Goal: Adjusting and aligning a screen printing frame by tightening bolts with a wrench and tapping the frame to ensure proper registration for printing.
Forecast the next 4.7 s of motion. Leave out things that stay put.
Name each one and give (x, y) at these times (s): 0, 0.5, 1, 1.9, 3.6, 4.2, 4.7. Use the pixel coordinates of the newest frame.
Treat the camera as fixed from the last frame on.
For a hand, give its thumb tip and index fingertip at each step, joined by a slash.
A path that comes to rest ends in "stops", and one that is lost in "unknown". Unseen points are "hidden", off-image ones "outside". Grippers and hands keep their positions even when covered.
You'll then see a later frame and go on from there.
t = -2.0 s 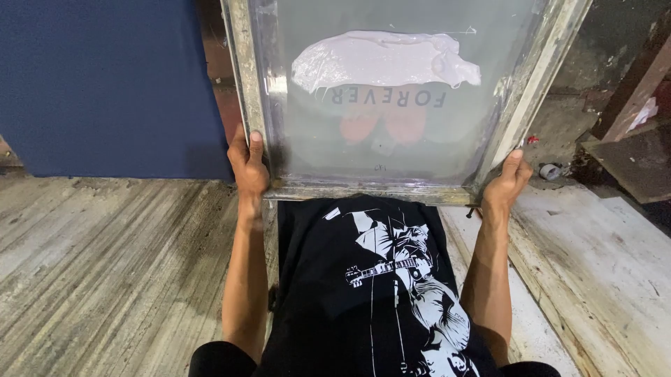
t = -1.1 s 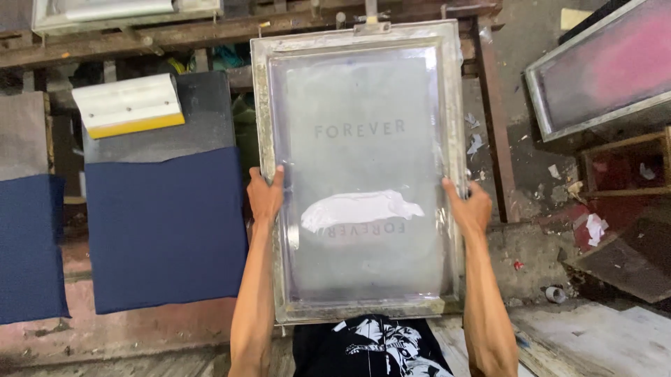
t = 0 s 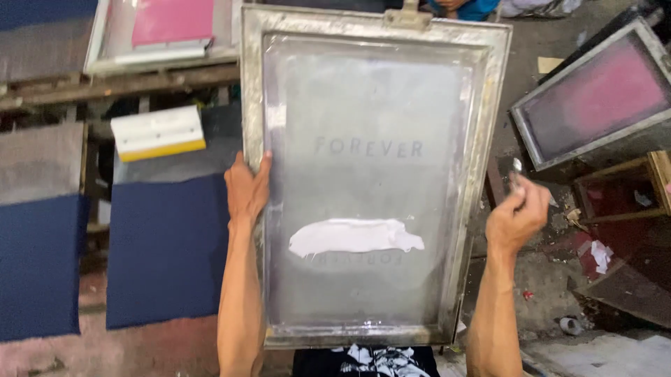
metal screen printing frame with FOREVER stencil and white ink: (367, 178) (373, 194) (381, 193) (379, 207) (389, 204) (385, 194) (367, 194)
silver open-ended wrench: (516, 180) (412, 56) (428, 46) hidden hidden (602, 43) outside
left hand: (272, 152)/(250, 156) (278, 163)/(247, 163) (286, 172)/(259, 169) (277, 185)/(261, 193) (289, 185)/(260, 191) (285, 178)/(273, 187) (265, 182)/(254, 174)
right hand: (514, 188)/(505, 181) (416, 60)/(394, 65) (433, 47)/(411, 46) outside unknown

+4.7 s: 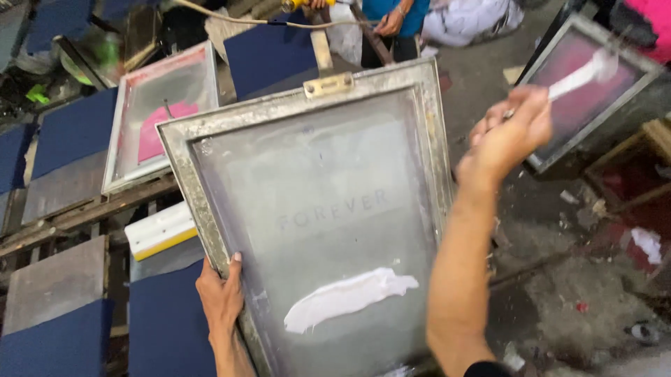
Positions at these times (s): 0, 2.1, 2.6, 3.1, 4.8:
metal screen printing frame with FOREVER stencil and white ink: (333, 243) hidden hidden (366, 124) (343, 125)
silver open-ended wrench: (561, 87) hidden hidden (292, 197) (453, 129)

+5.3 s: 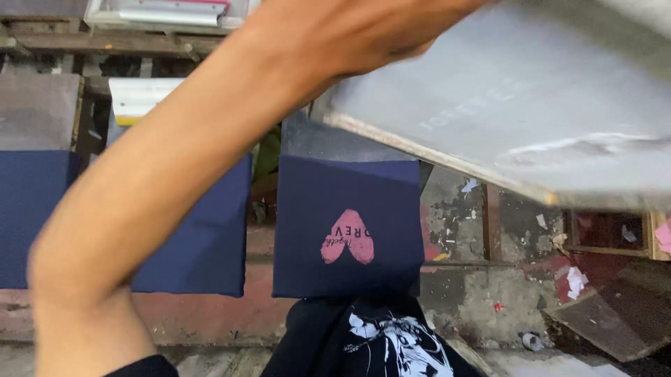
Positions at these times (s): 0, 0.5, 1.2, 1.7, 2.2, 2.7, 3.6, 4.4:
metal screen printing frame with FOREVER stencil and white ink: (524, 115) (488, 156) (392, 179) (363, 192) (355, 176) (354, 181) (354, 191) (357, 176)
silver open-ended wrench: hidden hidden (488, 196) (453, 200) (444, 187) (443, 193) hidden (449, 188)
left hand: (358, 47)/(349, 32) (344, 196)/(312, 156) (312, 189)/(296, 167) (293, 198)/(276, 176) (280, 196)/(270, 171) (280, 192)/(272, 170) (280, 188)/(274, 175) (281, 184)/(272, 168)

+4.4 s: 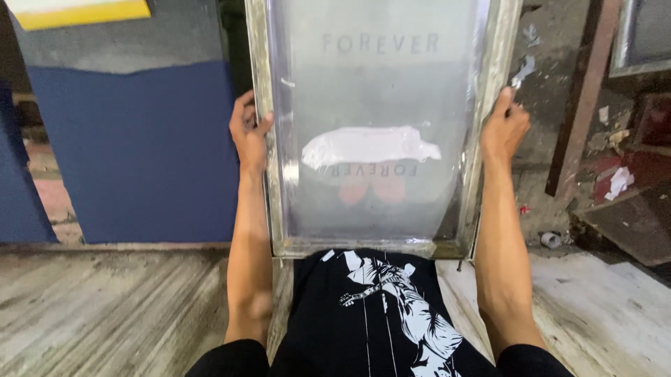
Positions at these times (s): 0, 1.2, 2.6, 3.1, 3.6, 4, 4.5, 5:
silver open-ended wrench: (511, 105) outside outside (576, 4) (528, 75) (526, 78) outside outside
left hand: (271, 112)/(255, 90) (268, 74)/(256, 74) (270, 75)/(261, 83) (265, 76)/(259, 69) (268, 80)/(261, 73) (263, 78)/(259, 70) (268, 79)/(262, 73) (272, 67)/(255, 55)
right hand: (507, 92)/(493, 121) outside outside outside/(541, 20) (489, 90)/(506, 98) (488, 90)/(508, 98) outside outside

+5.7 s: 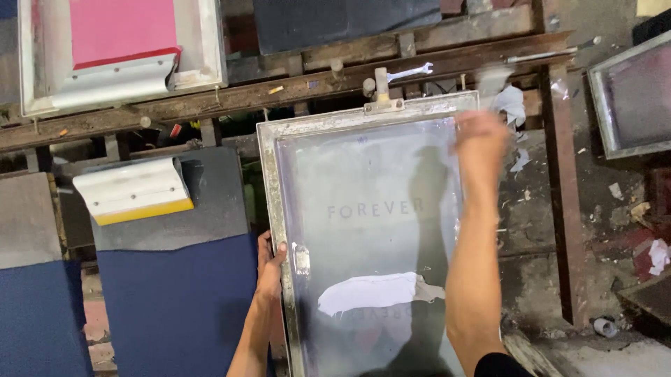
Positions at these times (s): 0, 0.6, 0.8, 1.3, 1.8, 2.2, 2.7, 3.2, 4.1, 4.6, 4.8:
silver open-ended wrench: (486, 99) (403, 126) (505, 103) (481, 129) (401, 129) (403, 123) (407, 112) (398, 126) (373, 123) (362, 115) (399, 109)
right hand: (468, 129)/(452, 126) (405, 151)/(394, 151) (458, 120)/(440, 132) (465, 145)/(461, 136) (421, 153)/(423, 149) (400, 148)/(398, 139) (412, 131)/(400, 142) (400, 139)/(393, 151) (370, 129)/(375, 117) (381, 121)/(366, 115) (392, 118)/(389, 104)

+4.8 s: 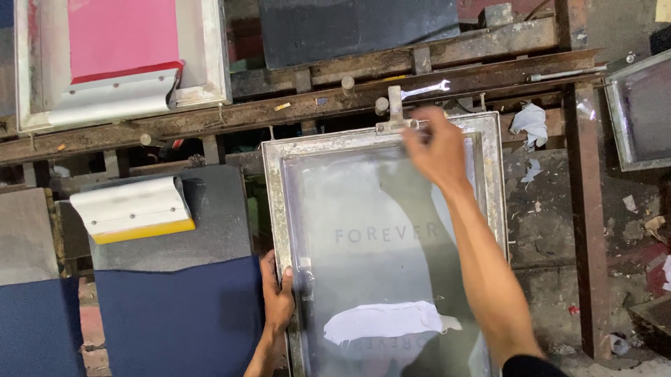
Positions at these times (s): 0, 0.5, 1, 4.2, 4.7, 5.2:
metal screen printing frame with FOREVER stencil and white ink: (386, 272) (384, 271) (385, 265) outside outside outside
silver open-ended wrench: (417, 125) (423, 142) (543, 118) hidden hidden (372, 249)
left hand: (287, 267)/(279, 248) (285, 268)/(278, 247) (286, 268)/(277, 245) outside/(631, 363) outside/(575, 349) outside/(557, 364)
right hand: (409, 134)/(406, 119) (484, 173)/(479, 157) (502, 164)/(484, 149) outside outside (392, 316)/(395, 304)

